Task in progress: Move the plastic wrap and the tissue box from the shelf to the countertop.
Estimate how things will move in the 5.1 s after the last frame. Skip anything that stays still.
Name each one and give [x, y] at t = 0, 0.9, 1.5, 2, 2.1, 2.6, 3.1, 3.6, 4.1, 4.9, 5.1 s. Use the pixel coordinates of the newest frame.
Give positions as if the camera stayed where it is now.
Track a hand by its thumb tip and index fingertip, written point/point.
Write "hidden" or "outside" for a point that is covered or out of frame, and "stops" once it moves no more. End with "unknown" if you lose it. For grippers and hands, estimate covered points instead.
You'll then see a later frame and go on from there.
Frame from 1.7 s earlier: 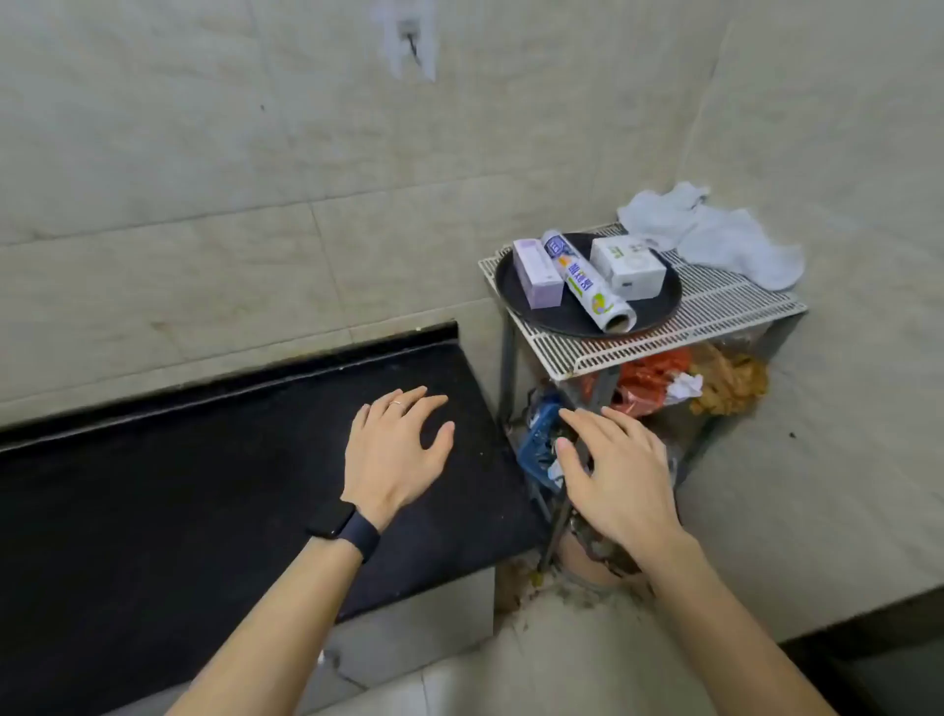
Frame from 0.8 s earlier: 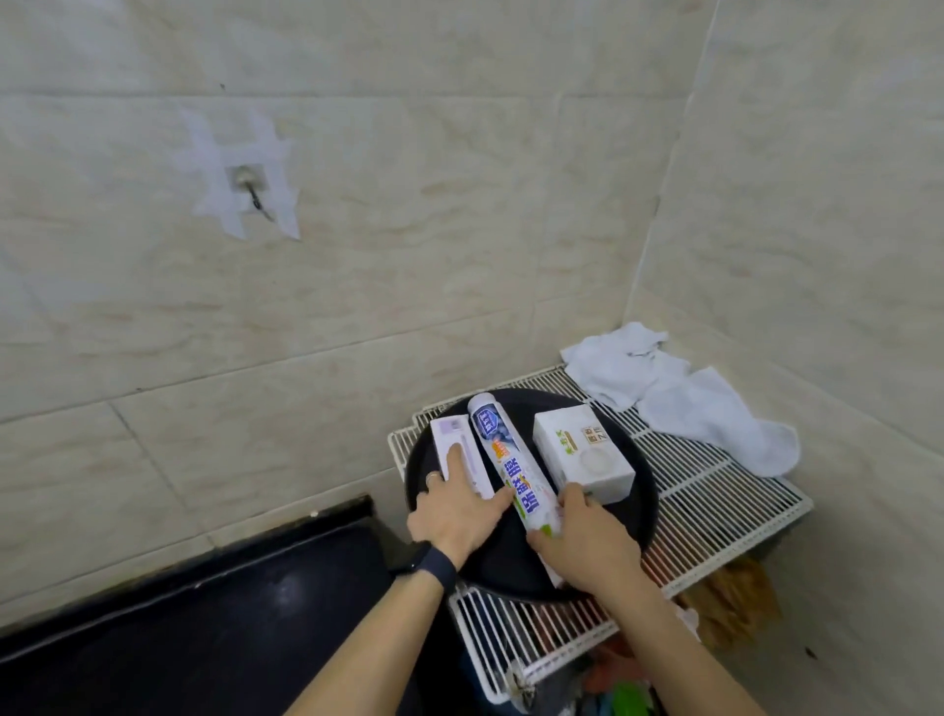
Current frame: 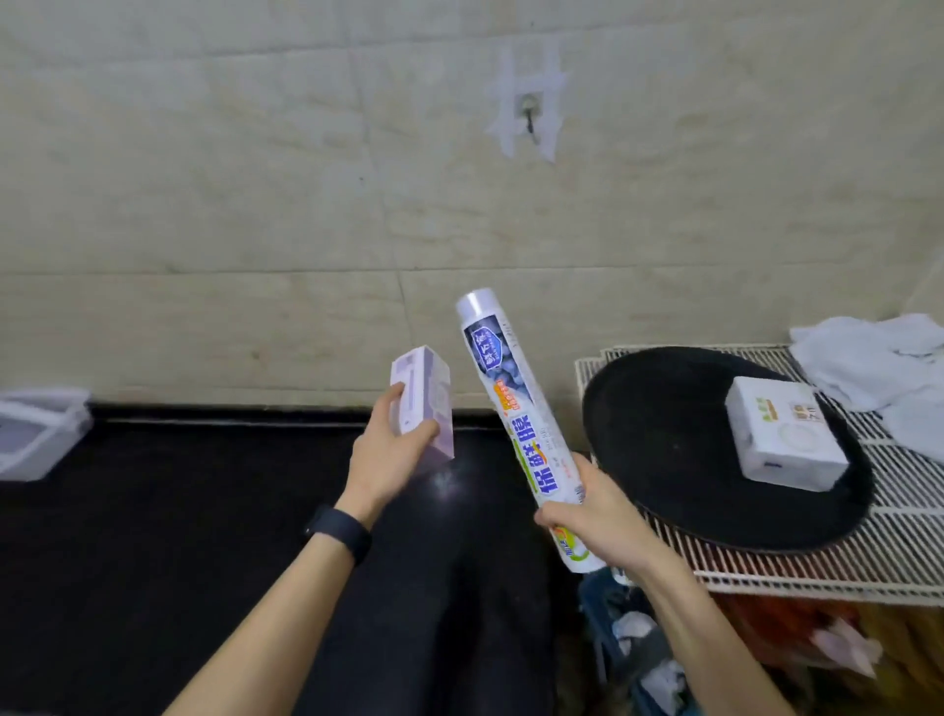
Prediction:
light purple cardboard box: [423, 406] [112, 572] [128, 541] [122, 527] stops
printed plastic wrap package sleeve: [528, 428] [182, 559] [155, 542] [147, 548] stops
white rectangular tissue box: [785, 433] [785, 433] [785, 433] [785, 433] [785, 433] [785, 433] [771, 425] [775, 428] [754, 401] [301, 471] [251, 496]
left hand: [431, 423]/[404, 384] [119, 606]/[105, 562] [131, 554]/[126, 526] [130, 537]/[144, 507] [144, 526]/[161, 492] [385, 421]/[398, 376] [663, 451]/[672, 404] [666, 481]/[671, 442] [626, 443]/[633, 401] [189, 491]/[195, 459] [117, 516]/[128, 488]
right hand: [538, 524]/[542, 481] [160, 630]/[201, 601] [129, 612]/[176, 544] [140, 576]/[181, 527] [166, 555]/[204, 508] [469, 469]/[502, 436] [753, 438]/[804, 408] [738, 457]/[800, 426] [732, 429]/[797, 397] [261, 506]/[299, 450] [203, 530]/[243, 477]

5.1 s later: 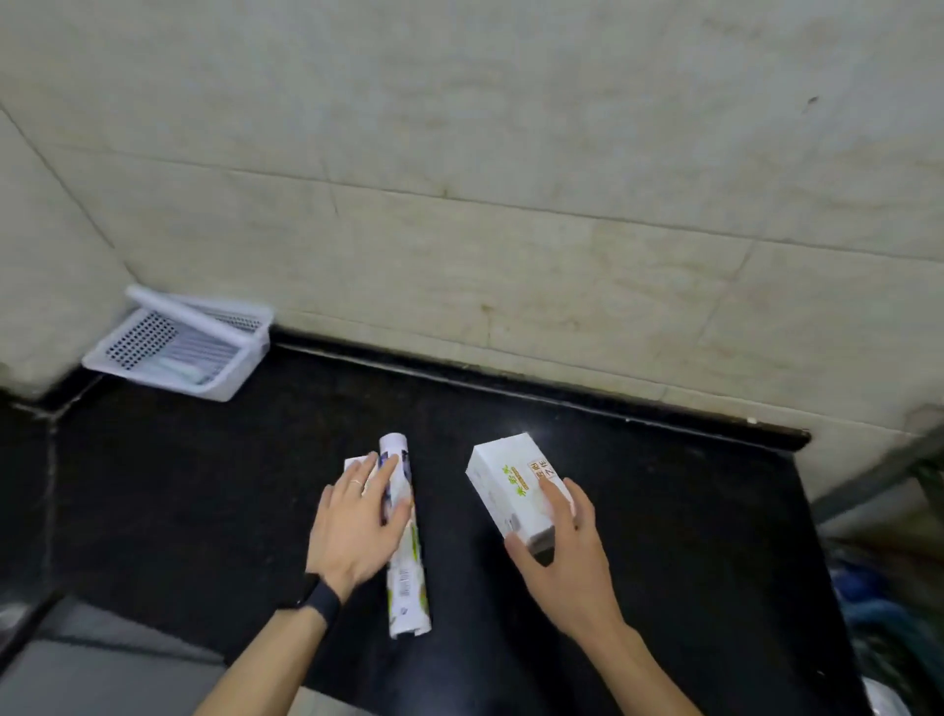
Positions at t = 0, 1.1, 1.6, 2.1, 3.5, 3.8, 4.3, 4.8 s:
light purple cardboard box: [356, 466] [356, 466] [356, 466] [356, 466] outside outside outside outside
printed plastic wrap package sleeve: [403, 534] [403, 534] [403, 534] [393, 522] [71, 462] [38, 460] [68, 457] [60, 460]
white rectangular tissue box: [521, 489] [484, 515] [476, 506] [470, 510] hidden hidden hidden hidden
left hand: [405, 496]/[392, 456] [380, 533]/[370, 495] [346, 528]/[332, 495] [338, 509]/[315, 474] outside outside [3, 453]/outside [8, 445]/outside
right hand: [512, 537]/[546, 477] [471, 568]/[498, 508] [446, 535]/[469, 501] [375, 548]/[400, 508] [45, 498]/[74, 421] [11, 487]/[39, 422] [39, 490]/[71, 436] [19, 486]/[75, 432]

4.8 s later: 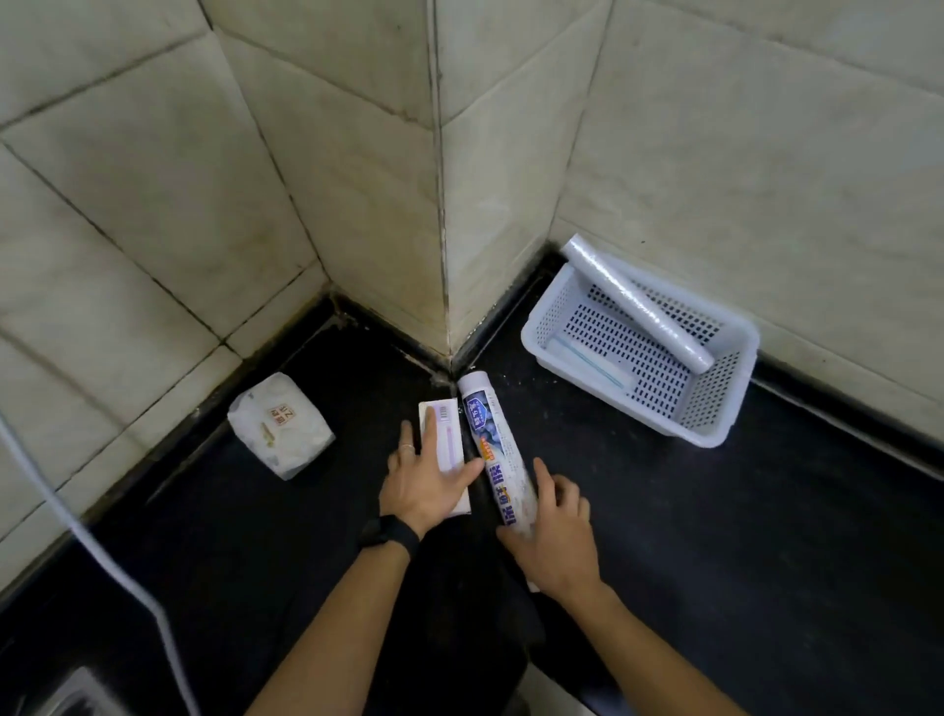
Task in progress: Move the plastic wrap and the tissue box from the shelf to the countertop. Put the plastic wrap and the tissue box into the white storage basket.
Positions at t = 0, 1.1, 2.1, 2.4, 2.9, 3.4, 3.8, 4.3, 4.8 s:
light purple cardboard box: [445, 455] hidden [444, 454] [444, 454] [444, 454] [444, 454] [444, 454] [447, 454] [615, 512]
white rectangular tissue box: hidden outside [622, 664] [410, 540] [349, 380] [353, 383] [360, 389] stops
left hand: [480, 458]/[429, 408] outside [501, 704]/[456, 642] [355, 596]/[317, 550] [322, 543]/[282, 509] [324, 544]/[285, 510] [359, 524]/[331, 496] [475, 489]/[411, 458] [615, 579]/[590, 504]
right hand: [499, 522]/[543, 456] outside outside/[674, 634] [416, 599]/[443, 503] [336, 411]/[365, 359] [354, 422]/[363, 365] [430, 453]/[437, 400] [611, 565]/[615, 515] [711, 521]/[682, 481]

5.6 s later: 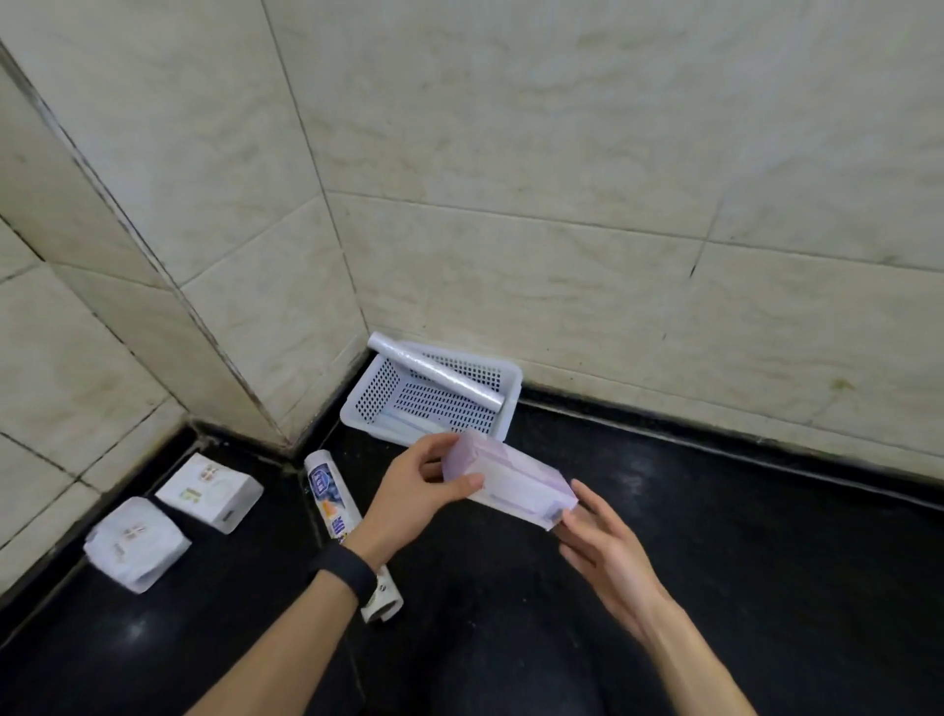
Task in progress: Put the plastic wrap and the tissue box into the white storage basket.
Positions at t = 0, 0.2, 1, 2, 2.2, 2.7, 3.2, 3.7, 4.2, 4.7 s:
light purple cardboard box: [509, 478] [507, 489] [501, 419] [488, 403] [491, 386] [481, 374] [478, 387] [482, 380] [479, 392] [475, 377]
left hand: [481, 477]/[465, 436] [491, 485]/[483, 435] [501, 452]/[513, 384] [500, 432]/[510, 376] [513, 413]/[487, 357] [505, 402]/[472, 331] [478, 419]/[495, 369] [473, 412]/[482, 334] [492, 416]/[472, 331] [487, 406]/[469, 345]
right hand: [556, 517]/[562, 485] [542, 525]/[562, 463] [537, 429]/[546, 393] [535, 399]/[528, 386] [585, 360]/[567, 353] [560, 357]/[554, 363] [513, 372]/[510, 371] [513, 379]/[516, 372] [515, 405]/[509, 392] [525, 417]/[534, 422]

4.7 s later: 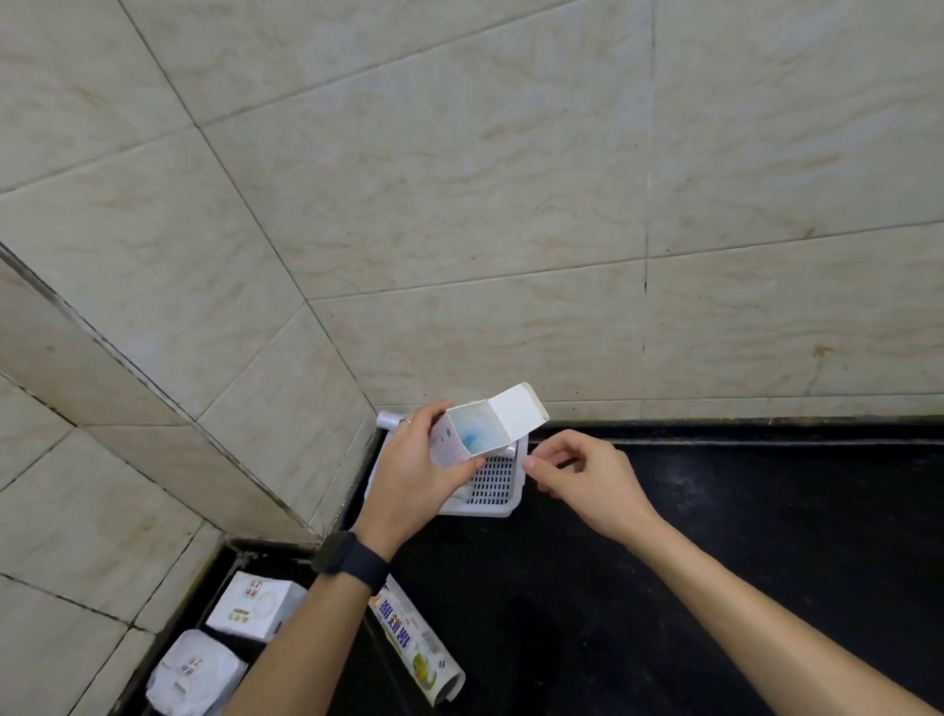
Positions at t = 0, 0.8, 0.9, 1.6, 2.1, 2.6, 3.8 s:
light purple cardboard box: [466, 435] [464, 444] [466, 444] [466, 451] [460, 452] [453, 459] [563, 623]
bundle of clear bags with blue stripe: [476, 434] [492, 438] [494, 438] [494, 446] [487, 449] [509, 460] [515, 557]
left hand: [485, 459]/[456, 407] [487, 458]/[470, 402] [490, 456]/[474, 400] [489, 468]/[477, 412] [478, 473]/[471, 415] [476, 479]/[464, 422] [482, 532]/[480, 526]
right hand: [522, 460]/[532, 462] [483, 447]/[500, 415] [485, 445]/[498, 412] [484, 458]/[493, 431] [500, 447]/[505, 453] [541, 461]/[546, 464] [538, 527]/[541, 527]

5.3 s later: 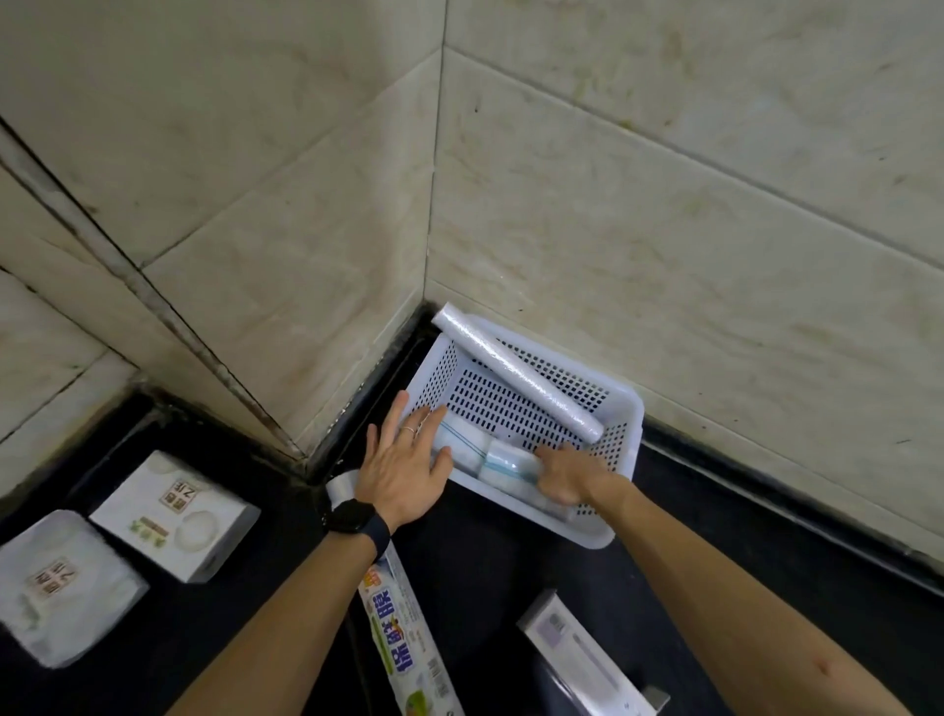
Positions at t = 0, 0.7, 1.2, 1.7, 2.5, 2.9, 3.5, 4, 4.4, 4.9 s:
printed plastic wrap package sleeve: [394, 613] [394, 613] [394, 613] [396, 612] [582, 694] [570, 670] [781, 701] outside outside outside
thick white plastic wrap roll: hidden hidden hidden hidden [603, 703] outside outside outside outside [636, 494]
left hand: [443, 444]/[439, 398] [451, 446]/[441, 403] [363, 641]/[412, 556] [378, 656]/[414, 635] [559, 537]/[517, 501] [555, 523]/[507, 493] [701, 557]/[653, 526] outside/[761, 681] [746, 691]/[710, 607] [464, 496]/[441, 439]
right hand: [542, 477]/[535, 459] [542, 476]/[536, 459] [558, 572]/[571, 511] [562, 579]/[571, 514] outside outside outside outside outside [656, 587]/[669, 556]

